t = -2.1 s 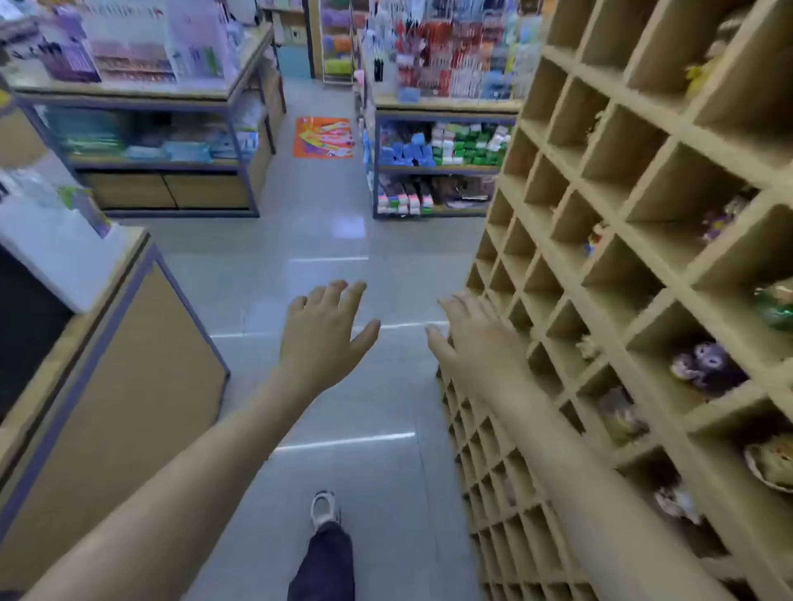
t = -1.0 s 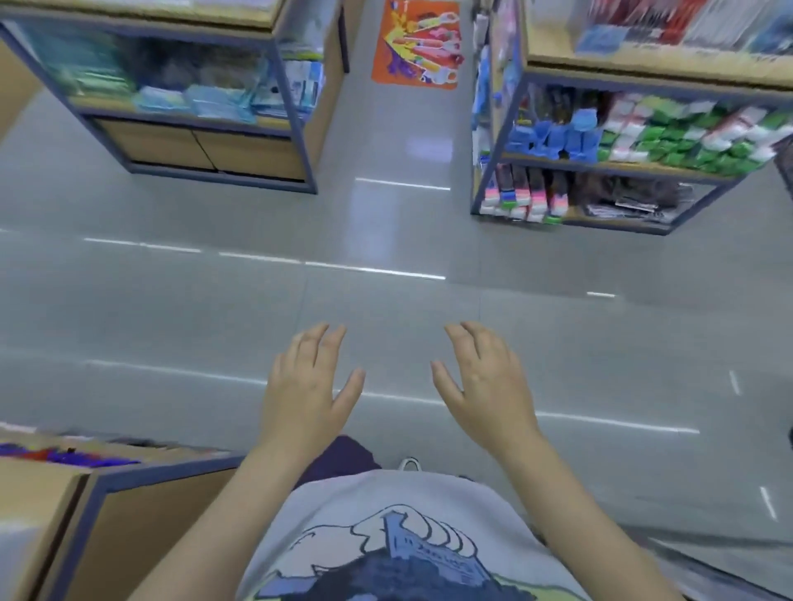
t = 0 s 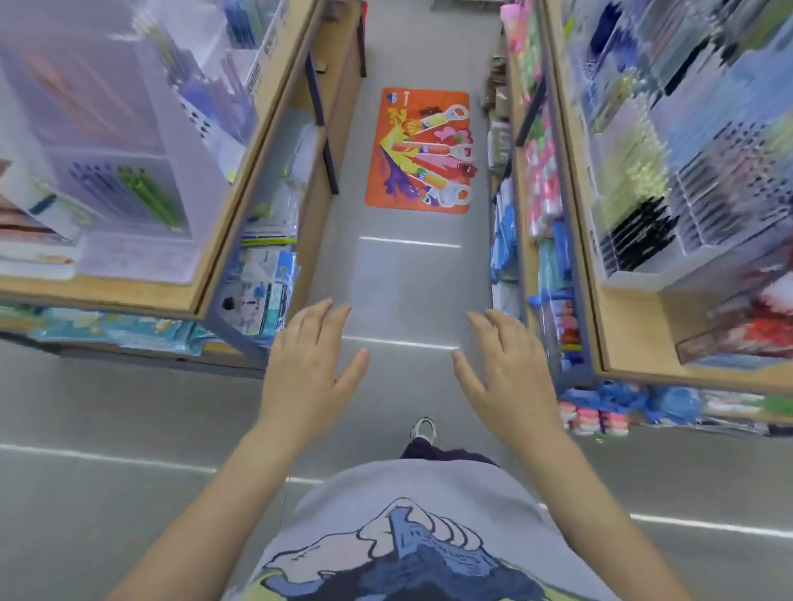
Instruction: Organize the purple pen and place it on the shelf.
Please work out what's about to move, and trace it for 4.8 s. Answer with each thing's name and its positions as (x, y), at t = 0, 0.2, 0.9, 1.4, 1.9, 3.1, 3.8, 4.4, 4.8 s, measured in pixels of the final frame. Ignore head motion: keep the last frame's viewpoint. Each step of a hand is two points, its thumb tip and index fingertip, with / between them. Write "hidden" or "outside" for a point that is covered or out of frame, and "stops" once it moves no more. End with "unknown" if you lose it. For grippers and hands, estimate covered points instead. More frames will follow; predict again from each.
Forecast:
left hand: (358, 349)/(341, 313) (355, 236)/(336, 216) outside/(311, 1) outside outside outside outside outside outside
right hand: (462, 352)/(476, 322) (439, 221)/(448, 201) outside outside outside outside outside outside outside

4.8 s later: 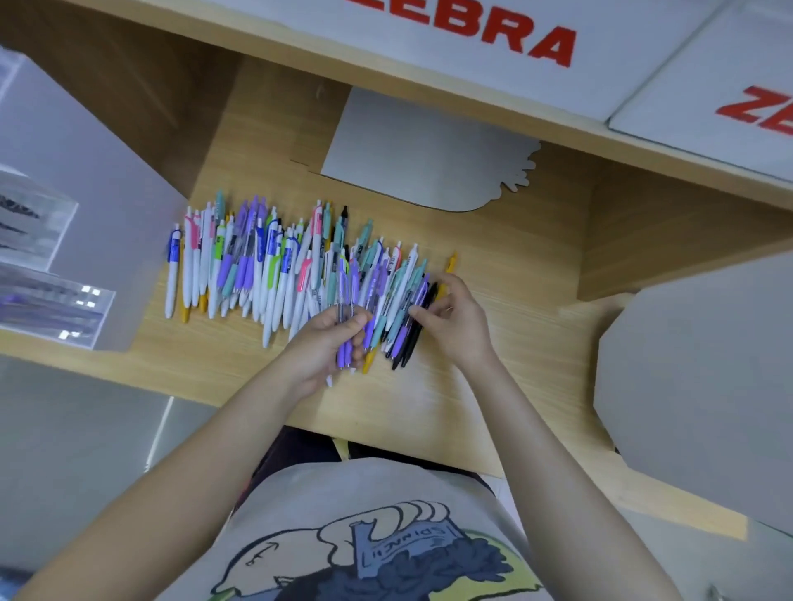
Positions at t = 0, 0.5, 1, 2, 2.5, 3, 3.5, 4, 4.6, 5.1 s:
bunch of purple pens: (346, 317) (339, 335) (349, 329) (316, 338) (330, 331) (303, 330) (272, 317) (217, 299) (195, 289) (186, 284)
left hand: (365, 318)/(373, 320) (356, 331)/(369, 320) (367, 324)/(375, 328) (335, 334)/(341, 332) (351, 330)/(358, 325) (320, 328)/(330, 317) (288, 316)/(301, 309) (232, 292)/(246, 289) (205, 282)/(216, 271) (201, 277)/(208, 267)
right hand: (409, 308)/(427, 284) (406, 313)/(429, 272) (438, 304)/(443, 290) (383, 283)/(396, 269) (360, 278)/(367, 261) (370, 285)/(379, 276) (358, 275)/(370, 278) (239, 227)/(252, 238) (243, 224)/(262, 204) (222, 207)/(226, 189)

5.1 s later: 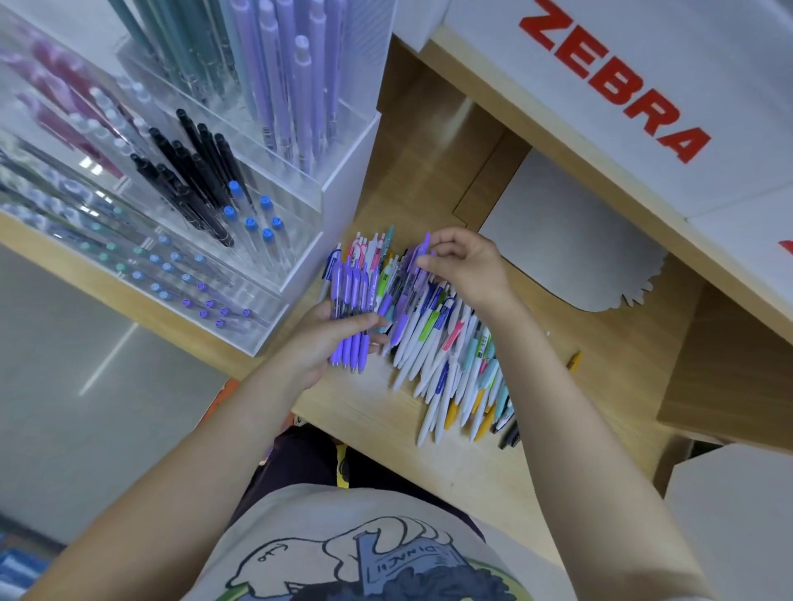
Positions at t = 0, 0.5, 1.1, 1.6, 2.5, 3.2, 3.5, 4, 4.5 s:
bunch of purple pens: (353, 317) (366, 311) (350, 327) (342, 331) (373, 345) (352, 339) (354, 339) (408, 362) (554, 480)
left hand: (374, 318)/(374, 305) (399, 311)/(388, 296) (374, 326)/(376, 319) (364, 316)/(371, 317) (398, 340)/(397, 329) (374, 338)/(371, 325) (375, 333)/(373, 321) (440, 379)/(440, 360) (559, 527)/(562, 507)
right hand: (418, 262)/(426, 246) (412, 286)/(415, 278) (424, 275)/(425, 259) (405, 270)/(421, 246) (404, 359)/(411, 354) (389, 277)/(415, 261) (402, 251)/(413, 247) (438, 324)/(449, 320) (601, 432)/(604, 399)

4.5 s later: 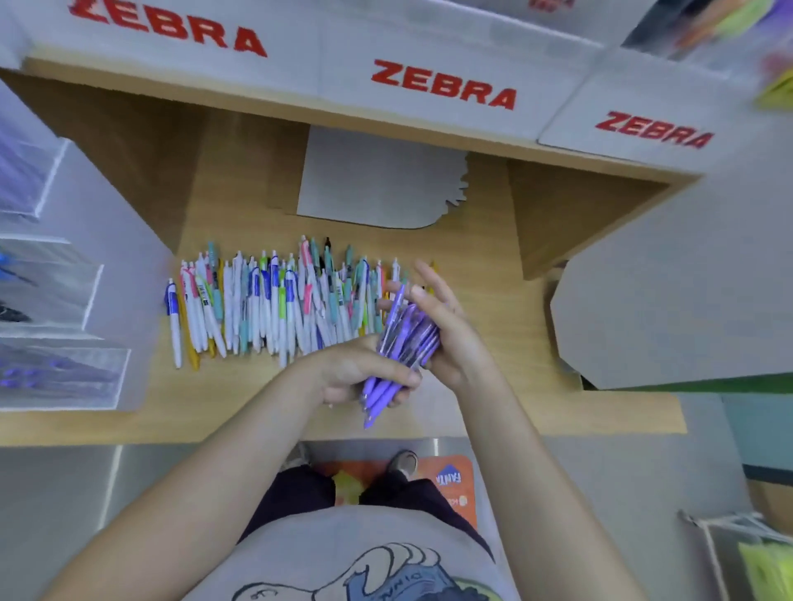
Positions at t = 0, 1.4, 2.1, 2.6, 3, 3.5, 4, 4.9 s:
bunch of purple pens: (399, 351) (491, 311) (500, 267) (496, 264) (500, 261) (505, 254) (500, 247) (498, 228)
left hand: (417, 383)/(419, 369) (514, 307)/(515, 311) (496, 273)/(486, 268) (485, 270)/(476, 254) (499, 284)/(489, 252) (508, 303)/(511, 254) (523, 285)/(516, 244) (523, 266)/(517, 227)
right hand: (407, 292)/(406, 269) (499, 332)/(494, 321) (505, 278)/(497, 273) (497, 288)/(507, 270) (501, 309)/(521, 286) (520, 313)/(528, 289) (516, 299)/(529, 283) (503, 300)/(525, 283)

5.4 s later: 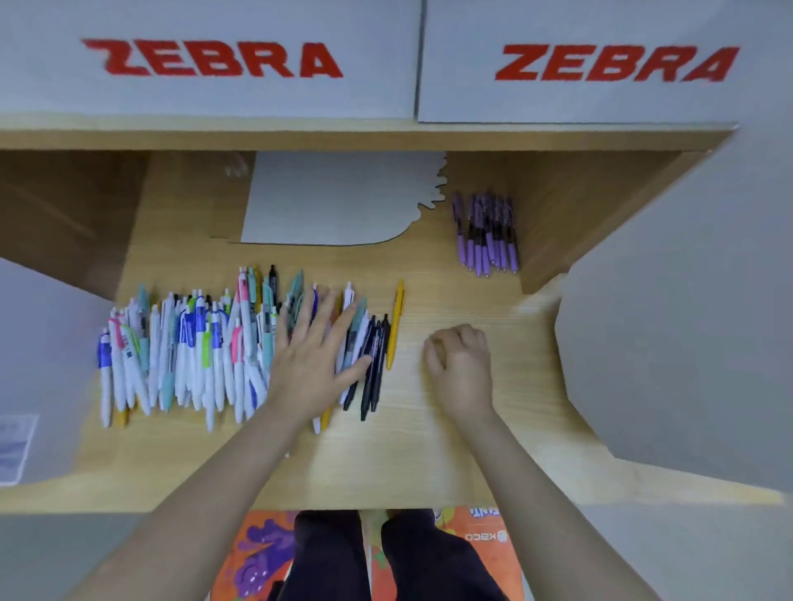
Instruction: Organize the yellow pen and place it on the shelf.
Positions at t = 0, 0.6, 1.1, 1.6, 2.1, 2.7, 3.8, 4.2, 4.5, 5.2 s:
yellow pen: (395, 323) (415, 335) (506, 342) (501, 352) stops
pair of yellow pens: (327, 415) (327, 415) (327, 415) (327, 415) (297, 375) (259, 374) (256, 393) (257, 396) (299, 394) (477, 358)
yellow pen: hidden hidden hidden hidden (319, 341) (319, 341) (319, 341) (321, 345) (350, 378) (526, 363)
left hand: (368, 352)/(350, 304) (358, 365)/(345, 310) (340, 377)/(328, 327) (327, 384)/(321, 334) (326, 379)/(320, 332) (294, 353)/(307, 354) (296, 369)/(310, 362) (297, 372)/(307, 362) (342, 381)/(345, 369) (477, 362)/(474, 342)
right hand: (431, 346)/(434, 346) (421, 360)/(427, 361) (455, 365)/(470, 352) (339, 352)/(351, 307) (343, 324)/(342, 330) (331, 346)/(349, 298) (333, 350)/(342, 282) (337, 318)/(344, 301) (371, 330)/(371, 323) (510, 359)/(508, 372)

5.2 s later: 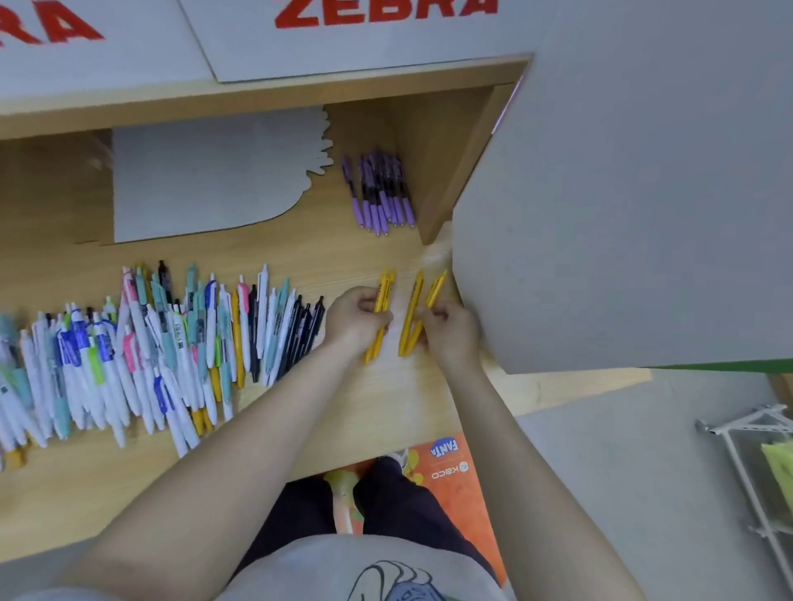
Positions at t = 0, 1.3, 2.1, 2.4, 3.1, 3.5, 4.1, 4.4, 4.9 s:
yellow pen: (410, 313) (425, 295) (426, 317) stops
pair of yellow pens: (380, 315) (409, 299) (396, 325) stops
yellow pen: (426, 310) (437, 289) (437, 312) stops
yellow pen: (237, 337) (237, 337) (237, 337) (237, 337) (250, 335) (180, 361) (182, 388) (179, 387) (192, 385)
left hand: (388, 318)/(382, 300) (344, 344)/(323, 306) (224, 369)/(188, 319) (215, 357)/(186, 304) (215, 350)/(206, 315) (191, 370)/(207, 382) (189, 373)/(210, 384) (185, 374)/(207, 383) (200, 371)/(218, 379)
right hand: (415, 309)/(417, 321) (400, 327)/(404, 292) (253, 350)/(260, 298) (230, 356)/(225, 275) (259, 303)/(270, 291) (243, 331)/(253, 290) (263, 357)/(262, 310) (207, 341)/(210, 291) (223, 346)/(235, 282)

